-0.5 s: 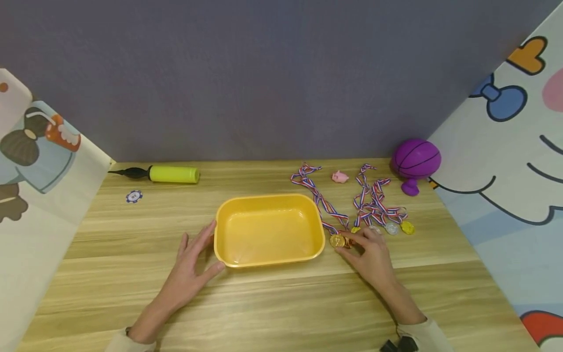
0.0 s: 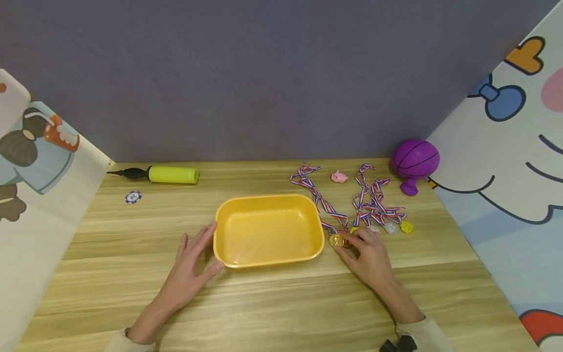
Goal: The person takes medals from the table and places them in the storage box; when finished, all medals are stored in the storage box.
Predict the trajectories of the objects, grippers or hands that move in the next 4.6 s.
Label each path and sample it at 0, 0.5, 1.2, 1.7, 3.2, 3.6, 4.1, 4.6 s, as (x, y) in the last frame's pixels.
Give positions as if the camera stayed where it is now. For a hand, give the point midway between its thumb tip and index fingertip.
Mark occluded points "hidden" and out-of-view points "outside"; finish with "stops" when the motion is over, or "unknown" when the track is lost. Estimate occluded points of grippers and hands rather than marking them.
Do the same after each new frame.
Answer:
bronze medal with striped ribbon: (336, 241) (339, 238) (343, 233) (350, 215) (375, 158) (383, 145) (366, 154) (351, 166)
right hand: (342, 244) (344, 241) (350, 235) (356, 217) (386, 159) (394, 145) (376, 155) (359, 167)

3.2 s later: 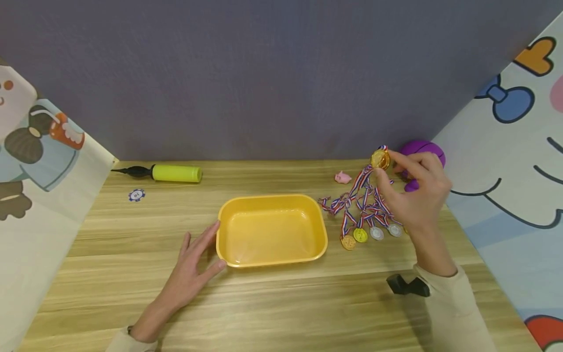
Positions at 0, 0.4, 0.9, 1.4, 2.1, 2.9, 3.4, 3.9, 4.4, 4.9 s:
bronze medal with striped ribbon: (380, 159) (388, 146) (371, 155) (356, 167) (335, 181) (302, 192) (273, 211) (260, 223) (252, 231) (244, 236)
right hand: (391, 161) (399, 147) (381, 156) (363, 168) (342, 182) (308, 194) (277, 215) (263, 225) (255, 234) (244, 238)

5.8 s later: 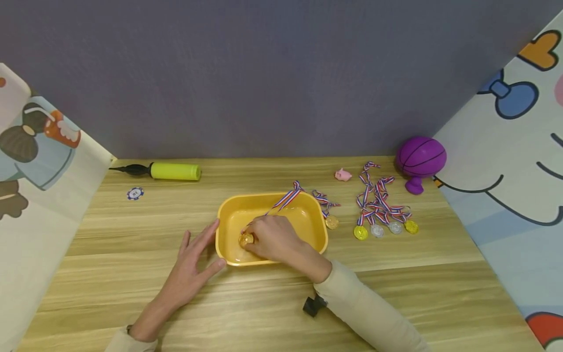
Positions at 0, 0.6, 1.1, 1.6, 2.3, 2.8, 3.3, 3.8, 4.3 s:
right hand: (247, 243) (250, 244) (251, 239) (259, 230) (278, 218) (304, 210) (327, 206) (343, 204) (346, 208)

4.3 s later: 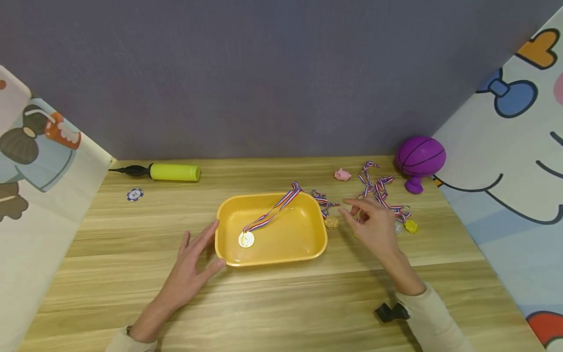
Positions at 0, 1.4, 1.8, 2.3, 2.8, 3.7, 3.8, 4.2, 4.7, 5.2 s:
bronze medal with striped ribbon: (332, 222) (332, 222) (333, 221) (341, 206) (342, 187) (313, 198) (308, 201) (294, 212) (282, 224) (277, 229)
right hand: (345, 208) (335, 225) (337, 226) (347, 208) (346, 191) (316, 200) (311, 203) (297, 215) (285, 226) (279, 232)

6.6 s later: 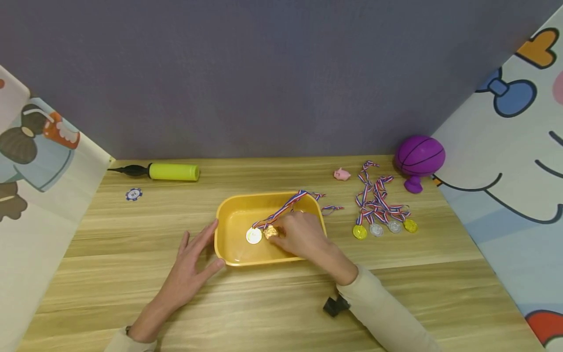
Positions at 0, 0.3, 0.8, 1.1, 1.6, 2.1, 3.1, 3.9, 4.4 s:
right hand: (277, 240) (274, 239) (277, 230) (288, 219) (310, 198) (312, 192) (306, 194) (308, 190) (301, 192)

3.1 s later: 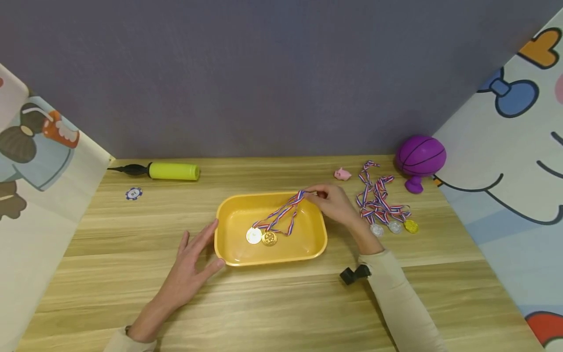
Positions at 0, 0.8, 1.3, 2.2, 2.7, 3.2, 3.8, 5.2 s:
right hand: (307, 194) (308, 190) (301, 192) (276, 218) (283, 214) (287, 200) (283, 192) (294, 207)

